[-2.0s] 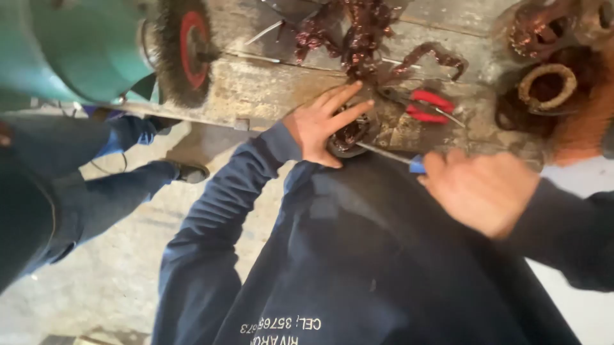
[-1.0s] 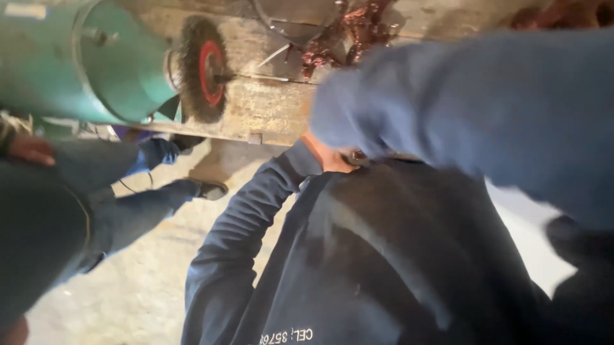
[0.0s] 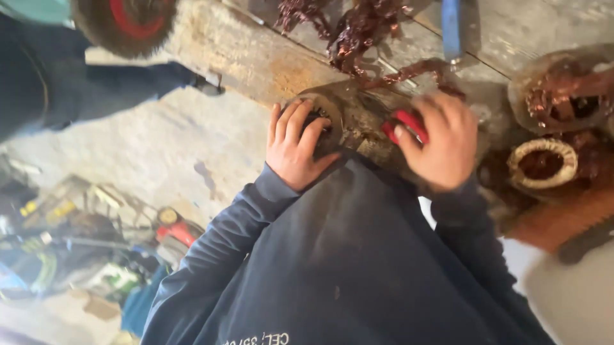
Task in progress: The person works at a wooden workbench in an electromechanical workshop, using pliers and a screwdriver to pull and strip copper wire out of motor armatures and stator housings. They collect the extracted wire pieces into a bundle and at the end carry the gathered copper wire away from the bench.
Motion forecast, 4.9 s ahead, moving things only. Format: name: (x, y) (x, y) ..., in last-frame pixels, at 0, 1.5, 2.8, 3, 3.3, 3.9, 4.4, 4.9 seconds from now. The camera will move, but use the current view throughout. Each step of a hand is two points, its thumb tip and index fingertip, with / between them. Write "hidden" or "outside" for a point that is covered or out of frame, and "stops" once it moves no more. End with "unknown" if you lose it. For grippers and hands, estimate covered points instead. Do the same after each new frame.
red-handled pliers: (401, 125) (386, 138) (392, 114) (390, 134) (367, 168) stops
small round slotted motor stator: (319, 120) (315, 133) (315, 132) (317, 134) (309, 146) (311, 138) (304, 146) (306, 145)
left hand: (335, 157)/(326, 121) (319, 156)/(321, 109) (327, 156)/(311, 105) (314, 167)/(314, 103) (300, 171)/(327, 120) (320, 101)/(327, 94) (314, 107)/(319, 102) (319, 128)/(322, 119)
right hand: (400, 130)/(417, 105) (388, 171)/(393, 134) (407, 133)/(397, 119) (401, 162)/(406, 152) (363, 202)/(364, 184) (355, 197)/(362, 186) (356, 195)/(342, 181) (351, 206)/(347, 178)

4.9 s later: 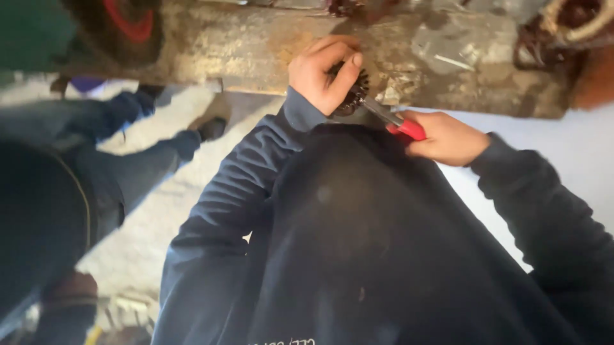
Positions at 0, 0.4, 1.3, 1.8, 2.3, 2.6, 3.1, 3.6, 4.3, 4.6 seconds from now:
red-handled pliers: (399, 122) (395, 124) (392, 125) (393, 122) (390, 108) (397, 110) (395, 104) (382, 113) (370, 116) (381, 118)
small round slotted motor stator: (348, 89) (358, 98) (352, 85) (355, 92) (355, 88) (349, 89) (350, 86) (342, 89) (332, 89) (335, 87)
left hand: (358, 60)/(356, 54) (377, 75)/(357, 77) (371, 76)/(350, 80) (375, 58)/(362, 64) (366, 49)/(355, 57) (360, 61)/(344, 77) (347, 62)/(340, 75) (342, 63)/(336, 71) (327, 64)/(318, 75) (331, 60)/(323, 68)
right hand: (410, 153)/(393, 129) (406, 129)/(416, 100) (406, 140)/(405, 121) (399, 144)/(415, 105) (405, 123)/(414, 95) (417, 115)/(422, 78) (400, 111)/(415, 70) (396, 130)/(383, 118) (386, 127)/(385, 88) (388, 119)/(391, 103)

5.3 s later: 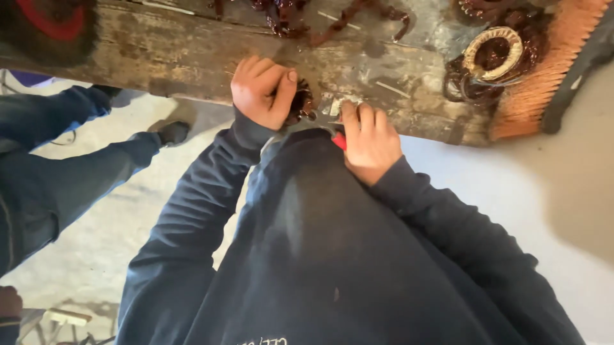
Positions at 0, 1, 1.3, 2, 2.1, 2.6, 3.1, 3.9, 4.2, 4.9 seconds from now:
red-handled pliers: (338, 133) (317, 111) (336, 102) (404, 102) (401, 104) (348, 84) (339, 76) (301, 130) (289, 116) (314, 100)
small round slotted motor stator: (297, 101) (295, 82) (294, 99) (313, 93) (313, 93) (314, 90) (303, 92) (237, 85) (234, 78) (222, 80)
small bunch of copper wire: hidden (281, 80) (284, 90) (321, 70) (299, 59) hidden hidden (239, 50) (236, 38) (239, 36)
left hand: (294, 73)/(291, 78) (277, 71)/(291, 67) (277, 73)/(291, 67) (351, 89)/(313, 67) (343, 70)/(312, 58) (239, 133)/(285, 126) (328, 158)/(344, 155) (269, 68)/(255, 55) (261, 53)/(253, 42) (254, 59)/(239, 48)
right hand: (354, 135)/(351, 98) (329, 131)/(306, 116) (369, 114)/(327, 114) (410, 134)/(387, 96) (399, 135)/(382, 100) (332, 114)/(343, 63) (326, 106)/(336, 55) (310, 147)/(316, 105) (303, 124)/(307, 85) (318, 117)/(315, 98)

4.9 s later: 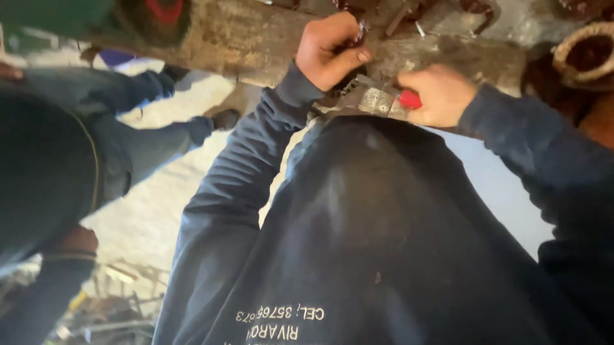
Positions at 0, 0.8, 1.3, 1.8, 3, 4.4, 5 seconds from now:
red-handled pliers: (403, 97) (386, 109) (391, 109) (387, 114) (383, 106) (425, 52) (391, 85)
small round slotted motor stator: (341, 77) (344, 77) (338, 90) (337, 90) (349, 87) (323, 91) (325, 88)
small bunch of copper wire: (356, 36) (353, 35) (347, 55) (345, 36) (355, 54) hidden hidden
left hand: (368, 58)/(352, 47) (366, 56)/(353, 51) (359, 64)/(345, 55) (350, 55)/(358, 53) (366, 64)/(354, 70) unknown
right hand: (406, 113)/(404, 95) (400, 110)/(399, 74) (404, 123)/(400, 103) (401, 143)/(375, 125) (384, 109)/(381, 71) (422, 71)/(431, 39) (370, 78)/(369, 56)

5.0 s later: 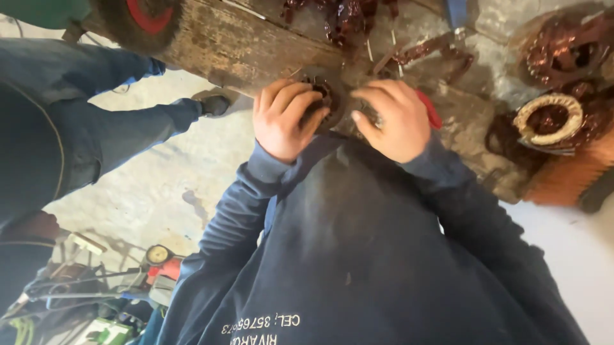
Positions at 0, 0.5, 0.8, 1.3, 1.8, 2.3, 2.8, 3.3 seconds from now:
small round slotted motor stator: (317, 103) (320, 99) (324, 98) (301, 113) (327, 120) (328, 112) stops
left hand: (325, 110)/(316, 93) (325, 97)/(304, 64) (333, 99)/(303, 54) (314, 121)/(286, 73) (308, 146)/(325, 74) (330, 135)/(294, 71) (333, 133)/(307, 74) (333, 135)/(304, 73)
right hand: (359, 110)/(362, 89) (361, 114)/(363, 93) (342, 102)/(332, 62) (374, 62)/(368, 45) (331, 142)/(324, 77) (329, 134)/(308, 65) (327, 128)/(315, 81) (334, 128)/(313, 76)

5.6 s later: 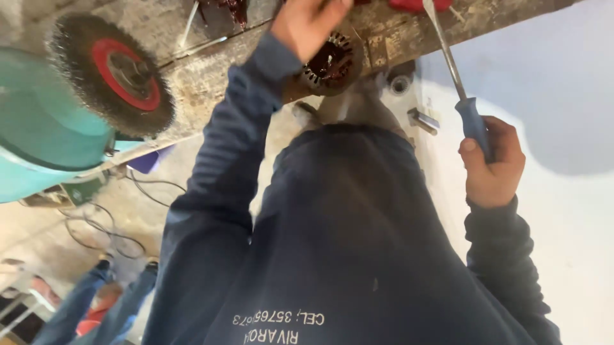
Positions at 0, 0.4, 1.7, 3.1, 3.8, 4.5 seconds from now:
blue-handled screwdriver: (465, 102) (428, 153) (399, 117) (409, 108) (387, 117) (459, 91)
small round slotted motor stator: (331, 63) (331, 63) (338, 62) (358, 52) (364, 61) (363, 57)
right hand: (465, 137)/(479, 123) (423, 168)/(432, 144) (379, 143)/(384, 127) (377, 130)/(383, 124) (368, 151)/(370, 141) (427, 112)/(434, 102)

